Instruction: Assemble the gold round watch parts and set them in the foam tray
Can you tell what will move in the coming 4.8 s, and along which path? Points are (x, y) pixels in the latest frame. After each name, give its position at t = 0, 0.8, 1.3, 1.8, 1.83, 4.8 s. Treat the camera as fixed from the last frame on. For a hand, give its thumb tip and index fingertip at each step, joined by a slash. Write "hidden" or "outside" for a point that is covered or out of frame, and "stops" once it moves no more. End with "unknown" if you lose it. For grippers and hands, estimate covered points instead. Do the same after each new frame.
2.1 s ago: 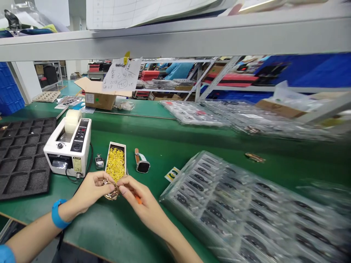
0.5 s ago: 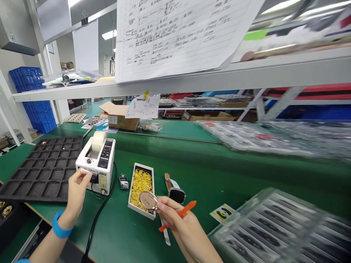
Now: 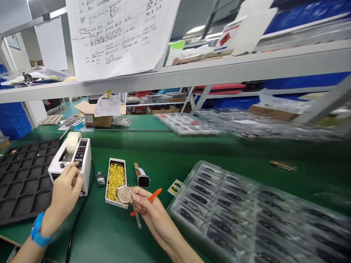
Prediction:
gold round watch case: (124, 194) (129, 195) (129, 197) (129, 197) (128, 196) (158, 161)
orange plastic pry stick: (147, 202) (154, 207) (155, 209) (154, 214) (153, 214) (154, 165)
piece of clear tape: (85, 187) (124, 194) (126, 195) hidden hidden hidden
left hand: (79, 174)/(82, 181) (127, 197)/(127, 209) (127, 196)/(127, 208) (125, 196)/(121, 208) (125, 196)/(121, 207) unknown
right hand: (131, 190)/(133, 201) (133, 195)/(132, 201) (133, 197)/(134, 205) (133, 201)/(133, 209) (133, 200)/(133, 208) (148, 163)/(150, 168)

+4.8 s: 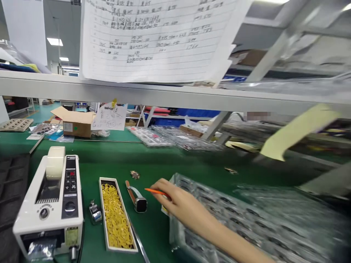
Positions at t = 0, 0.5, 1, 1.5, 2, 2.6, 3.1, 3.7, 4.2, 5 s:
gold round watch case: hidden outside outside outside outside outside outside outside outside (122, 257)
orange plastic pry stick: (157, 192) (174, 210) outside outside outside outside outside outside outside (186, 256)
right hand: (151, 190)/(151, 195) (167, 201)/(151, 210) outside outside outside outside outside outside (139, 260)/outside (189, 250)/(174, 240)

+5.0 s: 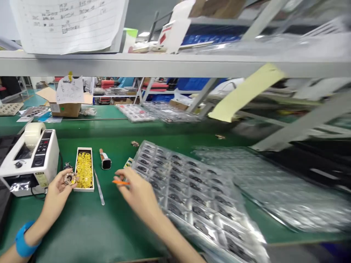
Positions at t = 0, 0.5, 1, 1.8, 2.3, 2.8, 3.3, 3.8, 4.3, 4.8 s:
gold round watch case: (69, 179) (73, 181) (74, 181) (81, 184) (82, 185) (80, 184) (75, 184) (80, 188) (78, 187) (77, 190)
orange plastic pry stick: (121, 183) (177, 176) (151, 177) (99, 178) (98, 180) (93, 184) (96, 209) (96, 194) stops
left hand: (77, 182)/(72, 170) (78, 184)/(75, 172) (75, 182)/(77, 170) (83, 188)/(86, 173) (86, 189)/(87, 175) (83, 180)/(83, 177) (79, 183)/(79, 186) (84, 183)/(83, 182) (82, 189)/(86, 181) (81, 190)/(86, 182)
right hand: (123, 179)/(117, 176) (182, 179)/(183, 181) unknown

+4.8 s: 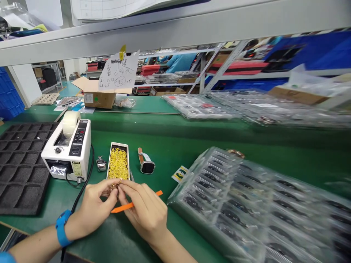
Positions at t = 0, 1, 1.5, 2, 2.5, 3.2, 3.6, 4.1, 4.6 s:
gold round watch case: (112, 188) (112, 189) (113, 183) (113, 185) (119, 183) (123, 184) (122, 184) (123, 180) (116, 193)
orange plastic pry stick: (136, 202) (138, 207) (141, 197) (138, 197) (151, 194) (146, 191) (146, 191) (147, 189) (138, 197)
piece of clear tape: (58, 172) (58, 172) (58, 172) (58, 172) (62, 168) (115, 181) (118, 183) hidden hidden
left hand: (117, 190)/(122, 182) (124, 191)/(119, 189) (117, 179)/(114, 189) (108, 196)/(116, 185) (64, 163)/(63, 171) (120, 182)/(115, 192) (119, 182)/(114, 191) (112, 175)/(104, 183) (131, 203)/(132, 190)
right hand: (122, 189)/(118, 187) (122, 191)/(125, 204) (125, 182)/(128, 200) (120, 184)/(121, 194) (125, 186)/(123, 190) (130, 181)/(128, 191) (131, 182)/(130, 193) (131, 180)/(130, 189) (125, 190)/(119, 193)

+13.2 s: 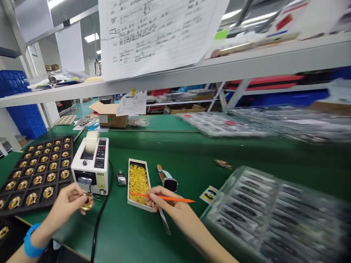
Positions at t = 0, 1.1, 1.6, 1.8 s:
gold round watch case: (87, 202) (135, 188) (143, 196) (141, 196)
orange plastic pry stick: (163, 198) (163, 232) (177, 224) (167, 227)
left hand: (89, 193)/(82, 197) (136, 188)/(134, 178) (145, 198)/(143, 185) (143, 196)/(141, 186)
right hand: (150, 193)/(148, 201) (154, 220)/(140, 215) (158, 208)/(153, 204) (156, 213)/(143, 204)

